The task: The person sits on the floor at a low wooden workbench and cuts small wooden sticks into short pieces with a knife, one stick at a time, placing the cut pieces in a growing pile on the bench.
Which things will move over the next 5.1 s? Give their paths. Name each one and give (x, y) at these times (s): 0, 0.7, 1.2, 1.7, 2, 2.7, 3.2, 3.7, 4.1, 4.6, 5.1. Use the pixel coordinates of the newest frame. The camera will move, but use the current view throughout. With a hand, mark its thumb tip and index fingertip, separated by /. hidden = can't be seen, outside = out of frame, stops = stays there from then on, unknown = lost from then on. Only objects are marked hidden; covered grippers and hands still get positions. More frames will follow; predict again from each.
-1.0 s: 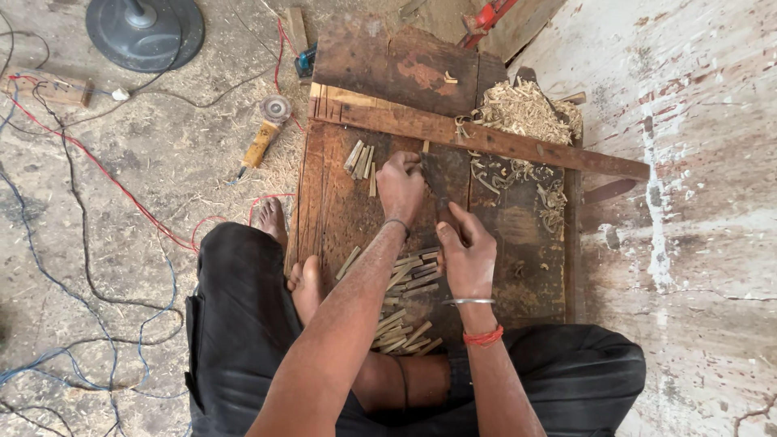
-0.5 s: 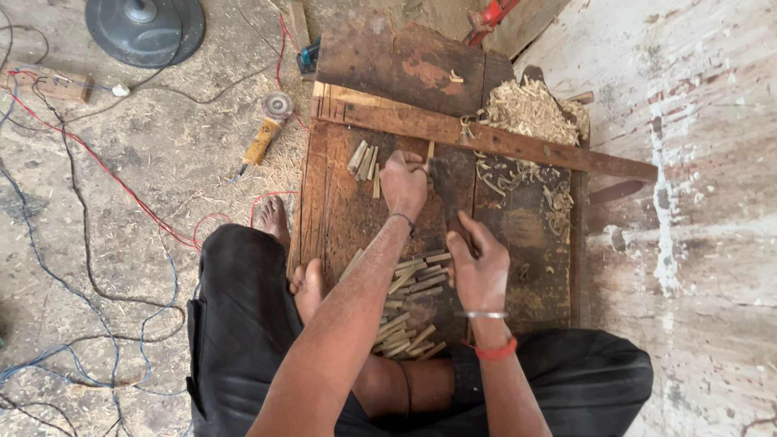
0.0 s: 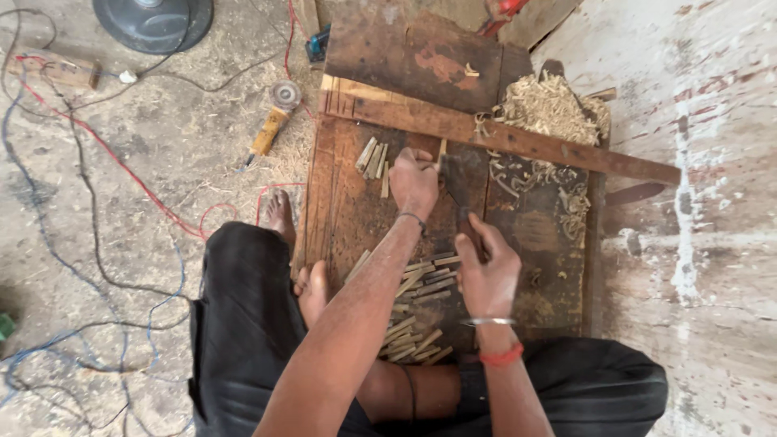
dark chisel-like knife: (463, 215) (464, 212) (462, 216) (461, 209) (462, 207) (458, 187) (459, 180) (459, 194) (458, 193) (465, 201) (461, 210)
small wooden stick: (441, 153) (442, 155) (442, 154) (443, 152) (444, 147) (443, 139) (445, 134) (440, 141) stops
left hand: (435, 162)/(426, 157) (434, 167)/(429, 161) (435, 165)/(427, 160) (433, 165)/(430, 159) (437, 162)/(429, 157) (436, 152)/(428, 151) (437, 148)/(433, 141) (438, 148)/(436, 142) (431, 151)/(430, 147) (435, 155)/(434, 148) (427, 160)/(420, 149)
right hand: (461, 234)/(467, 214) (468, 238)/(470, 219) (462, 234)/(467, 216) (461, 228)/(468, 209) (459, 228)/(466, 209) (454, 202)/(465, 189) (453, 191)/(466, 176) (460, 208)/(464, 194) (463, 213)/(465, 199) (470, 221)/(475, 203) (460, 233)/(465, 215)

